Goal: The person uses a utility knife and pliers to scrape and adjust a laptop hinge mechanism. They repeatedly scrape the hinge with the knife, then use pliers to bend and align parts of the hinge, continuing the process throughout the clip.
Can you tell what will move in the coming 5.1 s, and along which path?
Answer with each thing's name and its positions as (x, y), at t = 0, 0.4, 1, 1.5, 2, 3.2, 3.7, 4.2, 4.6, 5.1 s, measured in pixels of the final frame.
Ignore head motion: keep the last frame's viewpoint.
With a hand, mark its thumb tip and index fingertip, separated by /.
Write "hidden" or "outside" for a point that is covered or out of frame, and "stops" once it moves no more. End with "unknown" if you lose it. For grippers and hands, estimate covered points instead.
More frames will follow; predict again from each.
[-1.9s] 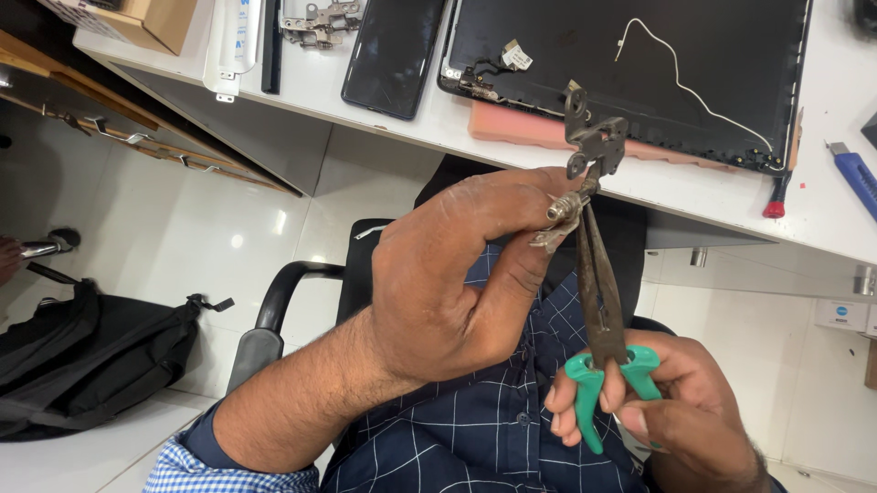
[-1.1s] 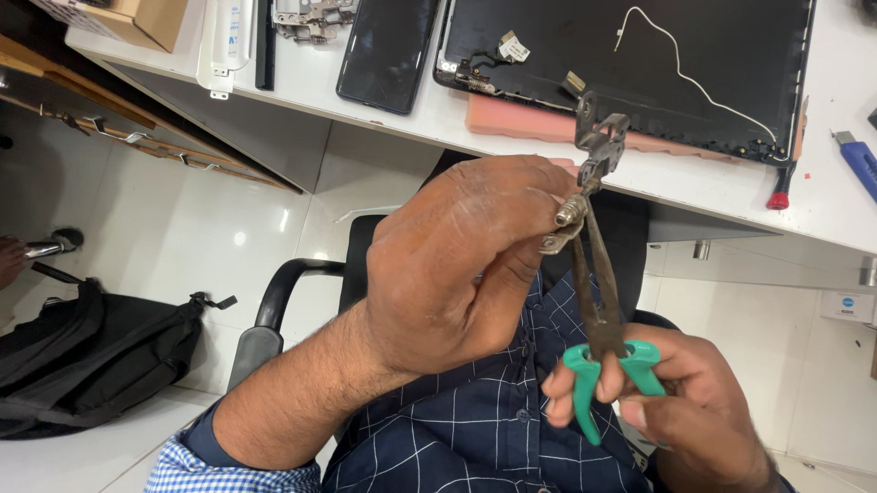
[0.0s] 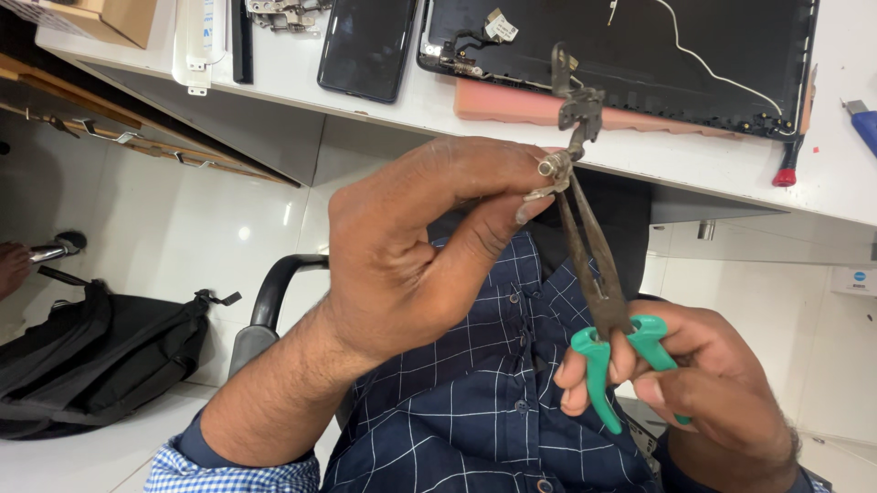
green-handled needle-nose pliers: (607, 304) (608, 320) (609, 329) (606, 349) (598, 355) (601, 322) (602, 321) (599, 322) (588, 325) (595, 323)
metal laptop hinge: (570, 144) (578, 154) (574, 187) (549, 177) (541, 185) (537, 178) (532, 186) (533, 188) (535, 198) (530, 168)
left hand: (522, 203)/(536, 175) (521, 206)/(531, 183) (540, 229)/(534, 218) (516, 230)/(506, 207) (514, 237)/(494, 215) (507, 218)/(517, 168) (501, 221)/(518, 183) (504, 222)/(517, 188) (516, 212)/(519, 200) (511, 194)/(497, 180)
right hand: (658, 386)/(620, 371) (653, 396)/(625, 388) (653, 405)/(629, 401) (658, 430)/(614, 419) (652, 437)/(622, 429) (662, 393)/(620, 376) (658, 388)/(627, 379) (645, 385)/(624, 386) (629, 380)/(608, 377) (647, 398)/(609, 384)

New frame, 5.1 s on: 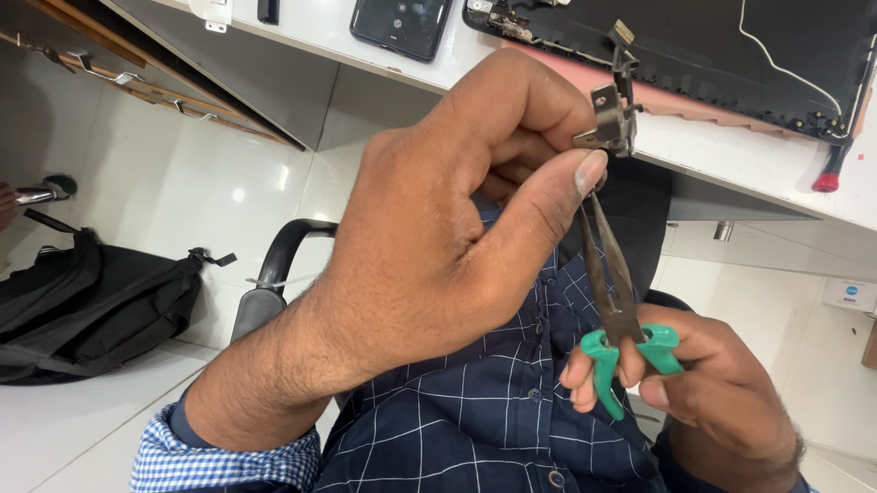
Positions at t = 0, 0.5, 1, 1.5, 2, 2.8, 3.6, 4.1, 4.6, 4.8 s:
green-handled needle-nose pliers: (619, 316) (628, 322) (626, 321) (624, 324) (615, 327) (586, 331) (607, 294) (645, 250) (676, 167) (683, 137)
metal laptop hinge: (607, 140) (605, 156) (604, 162) (607, 167) (605, 170) (560, 203) (601, 148) (661, 73) outside outside
left hand: (581, 168)/(565, 151) (578, 186)/(581, 162) (581, 190)/(574, 165) (578, 197)/(578, 173) (580, 195)/(576, 176) (539, 227)/(547, 200) (570, 176)/(576, 135) (647, 115)/(651, 89) (708, 41)/(699, 18) (718, 73)/outside
right hand: (667, 397)/(629, 379) (682, 392)/(651, 383) (677, 390)/(646, 377) (668, 390)/(643, 385) (649, 392)/(597, 369) (635, 386)/(597, 386) (637, 356)/(623, 352) (656, 321)/(655, 315) (665, 249)/(664, 232) (663, 219)/(664, 203)

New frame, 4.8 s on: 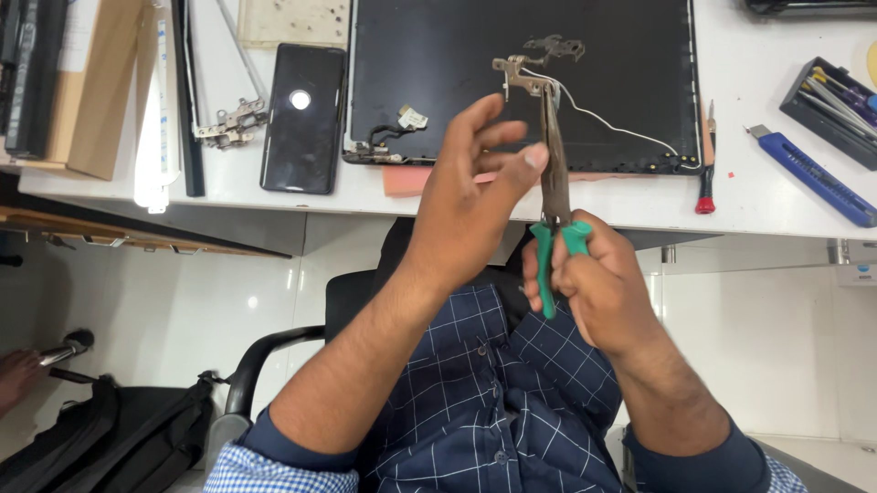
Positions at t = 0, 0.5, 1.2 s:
green-handled needle-nose pliers: (555, 200) (520, 175) (510, 162)
metal laptop hinge: (532, 71) (516, 44) (501, 35)
left hand: (538, 158)/(500, 104) (554, 223)/(533, 219) (541, 199)/(521, 203)
right hand: (563, 272)/(558, 258) (514, 219)/(511, 234) (498, 213)/(497, 212)

